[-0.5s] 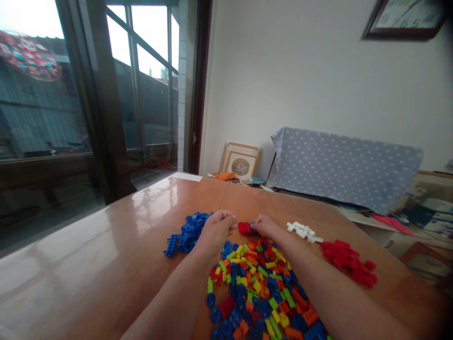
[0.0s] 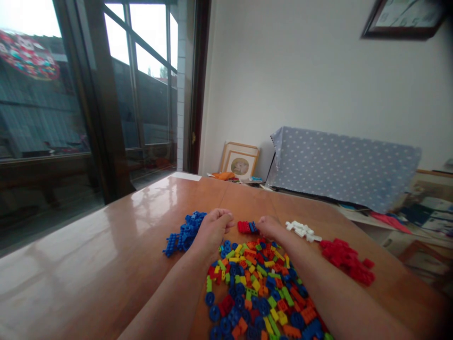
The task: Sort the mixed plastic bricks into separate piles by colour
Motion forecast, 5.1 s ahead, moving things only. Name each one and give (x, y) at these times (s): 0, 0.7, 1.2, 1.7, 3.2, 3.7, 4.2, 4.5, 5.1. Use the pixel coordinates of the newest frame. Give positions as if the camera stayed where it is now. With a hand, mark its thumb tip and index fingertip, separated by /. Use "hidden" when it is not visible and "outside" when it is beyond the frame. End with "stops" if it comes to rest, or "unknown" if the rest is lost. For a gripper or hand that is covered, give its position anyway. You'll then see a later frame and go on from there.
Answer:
left hand: (234, 215)/(231, 216) (235, 215)/(232, 217) (235, 216)/(233, 218) (235, 217)/(233, 218) (253, 248)/(254, 249) (253, 240)/(254, 231) (269, 250)/(269, 244) (254, 228)/(256, 221) (259, 229)/(260, 219)

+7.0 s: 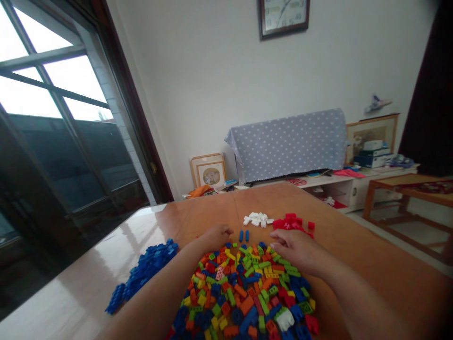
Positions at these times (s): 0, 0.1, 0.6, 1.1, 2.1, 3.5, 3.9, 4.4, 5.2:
small red brick: (219, 236) (219, 236) (219, 236) (219, 236) (219, 236) (212, 228) (216, 236) hidden hidden
left hand: (228, 235)/(234, 238) (230, 240)/(235, 243) (235, 262)/(238, 263) (239, 250)/(246, 250) (245, 267)/(255, 260) (215, 235)/(215, 228) (213, 243)/(211, 228) unknown

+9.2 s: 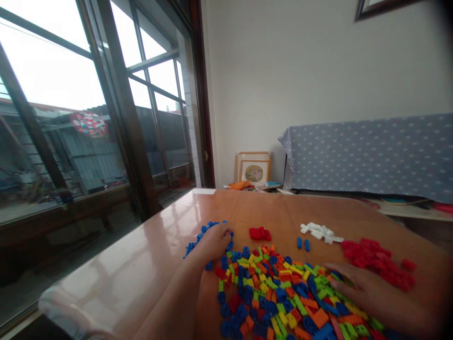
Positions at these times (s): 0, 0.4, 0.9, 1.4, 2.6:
pile of blue bricks: (210, 235) (207, 237) (207, 237) (208, 237) (218, 240)
left hand: (230, 237)/(236, 236) (230, 247)/(232, 244) (229, 246)/(231, 243) (229, 247)/(231, 245) (213, 224)/(213, 220)

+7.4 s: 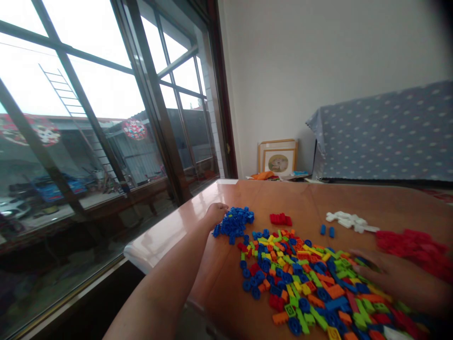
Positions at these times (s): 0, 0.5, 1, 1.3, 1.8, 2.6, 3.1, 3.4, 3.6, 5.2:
small lime green brick: hidden hidden hidden hidden hidden (309, 226) (330, 233) (338, 240) (353, 245) (347, 237)
left hand: (229, 210)/(229, 210) (231, 217)/(228, 216) (232, 214)/(230, 215) (236, 205)/(235, 205) (283, 208)/(282, 207) (306, 226)/(305, 229) (326, 232)/(324, 234) (334, 240)/(336, 241) (350, 246)/(350, 248) (343, 237)/(340, 239)

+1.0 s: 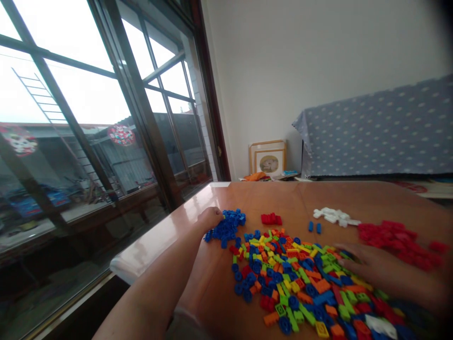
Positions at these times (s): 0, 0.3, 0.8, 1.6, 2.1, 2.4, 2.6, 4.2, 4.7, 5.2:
small lime green brick: hidden hidden hidden (298, 224) (316, 230) (324, 236) (337, 240) (332, 232) stops
left hand: (223, 218)/(221, 219) (227, 208)/(225, 208) (272, 208)/(270, 207) (295, 224)/(294, 227) (313, 229)/(311, 232) (320, 236)/(322, 237) (334, 241)/(334, 243) (328, 232)/(326, 235) (304, 214)/(309, 214) unknown

